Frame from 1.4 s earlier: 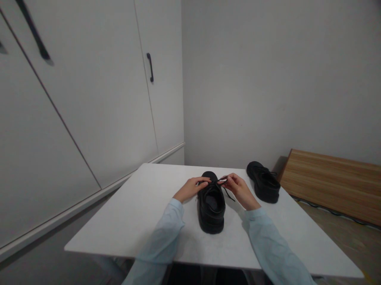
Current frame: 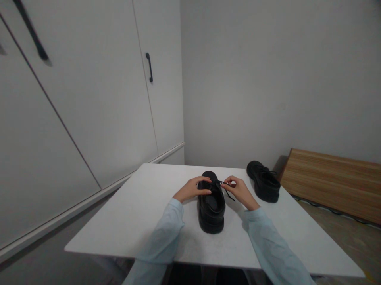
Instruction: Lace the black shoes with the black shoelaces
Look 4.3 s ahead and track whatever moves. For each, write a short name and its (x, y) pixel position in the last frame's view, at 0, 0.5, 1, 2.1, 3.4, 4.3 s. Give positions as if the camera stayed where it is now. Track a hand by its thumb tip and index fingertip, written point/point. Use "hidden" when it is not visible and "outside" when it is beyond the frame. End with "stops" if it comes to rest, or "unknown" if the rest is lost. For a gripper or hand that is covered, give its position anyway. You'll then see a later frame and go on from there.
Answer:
black shoelace: (223, 184) (223, 185) (224, 182) (224, 180) (213, 185) (213, 185)
right hand: (221, 184)/(224, 186) (222, 185)/(225, 186) (228, 181)/(229, 181) (228, 180)/(230, 176) (216, 194)/(215, 180) (216, 194)/(218, 184)

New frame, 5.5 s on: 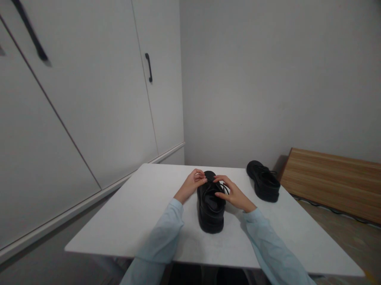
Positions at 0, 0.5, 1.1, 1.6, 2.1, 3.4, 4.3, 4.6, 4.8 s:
black shoelace: (211, 183) (210, 182) (211, 184) (210, 183) (207, 182) (204, 178) (209, 184) stops
left hand: (208, 179)/(203, 176) (206, 178)/(202, 174) (206, 185)/(205, 180) (204, 186)/(203, 181) (199, 179)/(198, 177) (198, 172)/(195, 170) (204, 176)/(205, 178) (202, 176)/(202, 181) (200, 172)/(202, 183)
right hand: (216, 193)/(214, 182) (215, 194)/(214, 180) (216, 194)/(214, 180) (216, 194)/(215, 179) (216, 194)/(216, 178) (216, 194)/(215, 179) (221, 182)/(217, 179) stops

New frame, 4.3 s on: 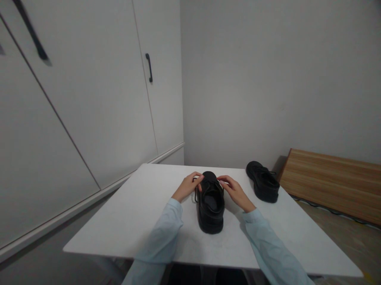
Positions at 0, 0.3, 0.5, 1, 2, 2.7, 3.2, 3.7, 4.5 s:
black shoelace: (208, 184) (209, 184) (209, 184) (212, 185) (216, 184) (216, 184) (217, 182) stops
left hand: (204, 176)/(204, 178) (201, 176)/(201, 182) (200, 173)/(202, 183) (205, 183)/(206, 178) (210, 192)/(210, 179) stops
right hand: (220, 182)/(217, 180) (222, 183)/(220, 182) (221, 183)/(220, 183) (220, 183)/(219, 184) (219, 179)/(220, 182) (219, 182)/(219, 182) (222, 180)/(222, 182) (222, 183)/(221, 185) (225, 184)/(224, 184)

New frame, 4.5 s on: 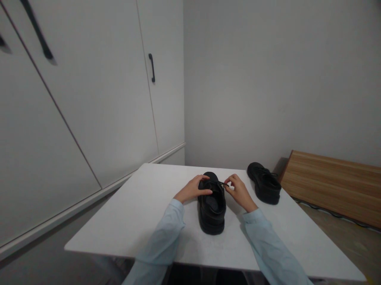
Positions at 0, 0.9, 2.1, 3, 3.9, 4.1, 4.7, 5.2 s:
black shoelace: (221, 184) (222, 180) (221, 180) (223, 182) (227, 179) (228, 178) (223, 184) (223, 185)
left hand: (212, 193)/(210, 179) (211, 193)/(210, 180) (211, 193)/(210, 178) (211, 192)/(210, 179) (211, 192)/(209, 179) (211, 192)/(210, 179) (210, 191)/(209, 178) (206, 181)/(208, 179)
right hand: (226, 185)/(225, 185) (228, 179)/(229, 180) (223, 184)/(225, 185) (228, 185)/(228, 188) (236, 178)/(236, 180) (239, 176)/(238, 178) (233, 192)/(223, 177) (233, 186)/(224, 177)

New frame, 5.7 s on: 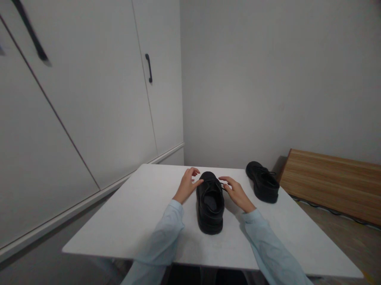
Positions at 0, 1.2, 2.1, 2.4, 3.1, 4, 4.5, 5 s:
left hand: (203, 180)/(201, 175) (203, 180)/(203, 180) (204, 180)/(202, 178) (204, 185)/(202, 184) (201, 177)/(199, 178) (200, 176)/(198, 177) (202, 180)/(201, 181) (203, 184)/(201, 183)
right hand: (224, 185)/(217, 180) (215, 193)/(215, 178) stops

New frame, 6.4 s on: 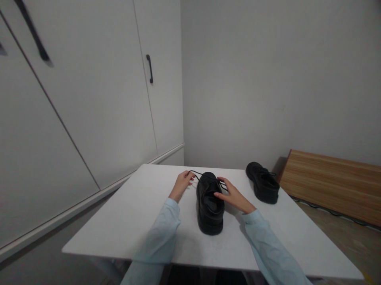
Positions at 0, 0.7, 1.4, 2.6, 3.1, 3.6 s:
black shoelace: (201, 176) (200, 173) (199, 173) (197, 170) (211, 168) (216, 181)
left hand: (194, 173)/(195, 176) (192, 169)/(190, 173) (192, 169)/(190, 172) (188, 167)/(188, 168) (203, 177)/(204, 175) (212, 186)/(214, 184)
right hand: (215, 193)/(216, 178) (215, 193)/(216, 178) (215, 193)/(216, 178) (215, 194)/(216, 179) (215, 191)/(220, 169) (213, 193)/(215, 173)

